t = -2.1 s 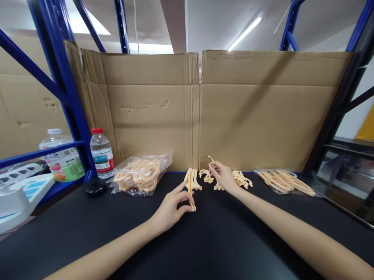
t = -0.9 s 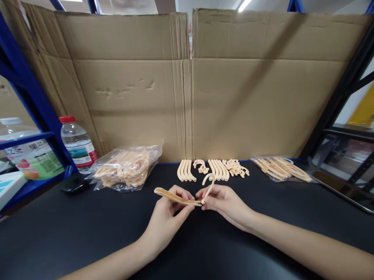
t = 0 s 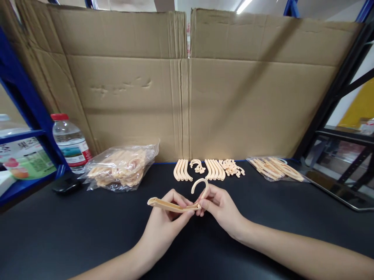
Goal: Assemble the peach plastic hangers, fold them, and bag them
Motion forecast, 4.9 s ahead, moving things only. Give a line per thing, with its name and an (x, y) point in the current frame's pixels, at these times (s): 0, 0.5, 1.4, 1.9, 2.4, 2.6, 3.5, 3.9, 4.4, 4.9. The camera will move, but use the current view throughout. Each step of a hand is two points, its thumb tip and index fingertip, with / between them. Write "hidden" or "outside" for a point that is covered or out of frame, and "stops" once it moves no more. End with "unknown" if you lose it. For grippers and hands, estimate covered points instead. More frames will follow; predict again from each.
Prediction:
peach plastic hanger arm: (172, 207) (176, 204) (171, 196) (170, 195) (171, 200) (173, 201) (172, 208) (173, 206) (173, 199) (169, 179)
peach plastic hanger hook: (203, 187) (201, 193) (193, 187) (194, 187) (195, 192) (197, 193) (192, 211) (195, 201) (191, 193) (191, 174)
peach plastic hanger arm: hidden hidden hidden (215, 161) (207, 172) (212, 173) (215, 196) (213, 196) (218, 193) (213, 191)
left hand: (195, 208)/(184, 212) (196, 210)/(190, 209) (197, 209)/(194, 207) (196, 208)/(195, 205) (199, 213)/(195, 208) (200, 215)/(195, 210) (202, 223)/(199, 220) (201, 221)/(196, 218) (202, 216)/(197, 214) (196, 191)/(191, 184)
right hand: (195, 200)/(204, 203) (195, 207)/(204, 209) (208, 178)/(202, 175) (226, 160)/(220, 159) (217, 187)/(216, 186) (214, 192)/(212, 185) (202, 216)/(201, 213) (202, 218)/(203, 217) (200, 212)/(205, 206) (223, 190)/(224, 186)

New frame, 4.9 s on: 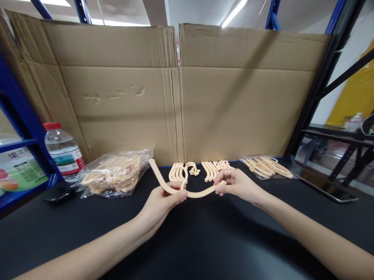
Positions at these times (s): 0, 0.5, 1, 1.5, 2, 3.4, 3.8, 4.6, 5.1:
peach plastic hanger arm: (163, 183) (177, 194) (181, 203) (180, 199) stops
peach plastic hanger hook: (185, 177) (199, 181) (198, 187) (197, 184) stops
peach plastic hanger arm: (206, 192) (214, 197) (215, 200) (213, 196) (213, 194) stops
left hand: (189, 193)/(185, 187) (170, 189)/(166, 177) (167, 200)/(169, 201) (165, 197)/(168, 199) (164, 196)/(170, 194) (163, 197)/(167, 196) (162, 197)/(166, 196) (158, 194)/(164, 192) (172, 173)/(170, 171)
right hand: (215, 191)/(216, 187) (225, 194)/(227, 191) (227, 201)/(231, 198) (225, 196)/(229, 195) (224, 195)/(227, 192) (230, 192)/(229, 190) (231, 193)/(229, 189) (225, 178)/(228, 181) (198, 169)/(195, 169)

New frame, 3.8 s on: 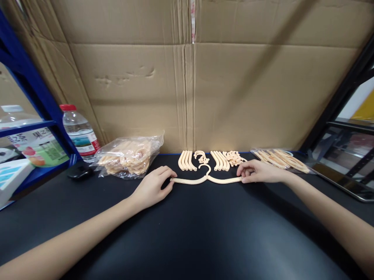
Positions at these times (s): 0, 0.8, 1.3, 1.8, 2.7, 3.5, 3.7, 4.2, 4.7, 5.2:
peach plastic hanger arm: hidden (180, 161) (180, 161) (180, 161) (175, 161) (192, 175) (189, 181) (191, 197) (192, 202) (190, 198)
peach plastic hanger hook: hidden (200, 156) (200, 156) (199, 155) (222, 153) (223, 175) (229, 168) (220, 176) (219, 177) (222, 180)
left hand: (172, 181)/(177, 180) (169, 177)/(174, 176) (181, 159)/(179, 157) (181, 159)/(179, 156) (179, 156)/(178, 152) (203, 177)/(197, 173) (205, 192)/(194, 184) (207, 199)/(201, 198) (209, 203)/(202, 206) (210, 204)/(199, 204)
right hand: (241, 182)/(239, 178) (237, 167)/(239, 170) (207, 157)/(205, 157) (197, 160)/(198, 158) (221, 155)/(220, 155) (220, 178)/(221, 175) (219, 182)/(220, 174) (216, 193)/(214, 193) (214, 195)/(217, 195) (212, 196)/(219, 195)

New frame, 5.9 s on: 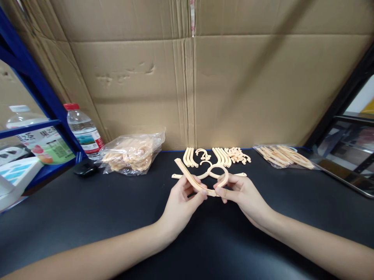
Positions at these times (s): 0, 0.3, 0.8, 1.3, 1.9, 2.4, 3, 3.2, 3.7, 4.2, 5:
peach plastic hanger hook: (222, 172) (217, 172) (211, 171) (210, 170) (210, 169) (210, 169) (208, 173) (206, 177) (204, 181) (206, 182) (204, 179)
peach plastic hanger arm: hidden (216, 157) (216, 157) (215, 154) (221, 161) (216, 153) (228, 168) (224, 173) (222, 176) (222, 177) (218, 178)
left hand: (210, 191)/(200, 184) (213, 193)/(202, 184) (211, 192)/(200, 185) (210, 192)/(199, 185) (210, 190)/(200, 184) (210, 190)/(200, 184) (210, 193)/(199, 186) (210, 195)/(198, 187) (212, 200)/(199, 192) (210, 200)/(201, 192) (206, 199)/(197, 191)
right hand: (213, 190)/(216, 191) (213, 185)/(212, 185) (229, 157)/(226, 157) (216, 164)/(213, 164) (240, 151)/(235, 151) (234, 165)/(229, 167) (219, 186)/(216, 182) (215, 191)/(212, 187) (214, 196)/(210, 190) (214, 197)/(213, 193) (210, 200)/(210, 196)

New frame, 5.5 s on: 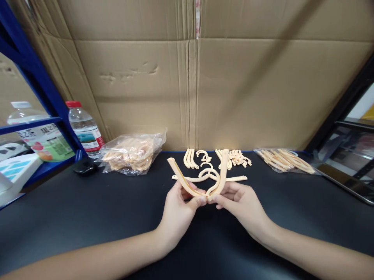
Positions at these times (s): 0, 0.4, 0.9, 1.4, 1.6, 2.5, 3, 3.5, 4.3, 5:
peach plastic hanger arm: (184, 183) (182, 185) (187, 175) (194, 191) (193, 187) (192, 182) stops
peach plastic hanger hook: (213, 174) (201, 174) (220, 165) (214, 170) (213, 166) stops
peach plastic hanger arm: (223, 177) (229, 174) (236, 177) (231, 190) (229, 187) (228, 182) stops
left hand: (207, 197)/(196, 190) (213, 195)/(200, 191) (192, 177)/(184, 173) (184, 187)/(185, 188) (182, 183)/(184, 185) (178, 181)/(184, 180) (175, 179)/(182, 177) (176, 179)/(181, 177) stops
right hand: (210, 198)/(211, 195) (214, 193)/(215, 190) (237, 180)/(237, 175) (237, 190)/(243, 188) (235, 186)/(240, 186) (239, 179)/(236, 177) (244, 177)/(240, 177) stops

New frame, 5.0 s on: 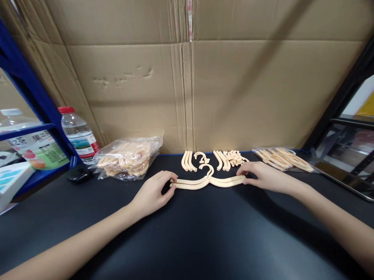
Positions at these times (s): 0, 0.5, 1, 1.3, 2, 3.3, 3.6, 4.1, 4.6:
peach plastic hanger arm: (183, 161) (183, 161) (183, 161) (183, 161) (183, 161) (183, 160) (179, 157) (193, 179) (192, 189)
peach plastic hanger hook: (202, 156) (202, 156) (202, 156) (202, 156) (202, 156) (208, 151) (230, 148) (223, 167) (221, 175)
left hand: (173, 185)/(177, 183) (173, 183)/(177, 182) (173, 183)/(176, 182) (172, 183)/(176, 182) (179, 166)/(180, 162) (185, 158)/(182, 154) (182, 156)/(180, 154) (199, 184)/(196, 176) (197, 193)/(195, 190)
right hand: (244, 179)/(239, 179) (245, 179)/(239, 179) (256, 172)/(245, 175) (255, 170)/(245, 174) (219, 157)/(217, 159) (209, 149)/(209, 150) (221, 159)/(226, 158) (213, 186)/(213, 182) (217, 189)/(214, 193)

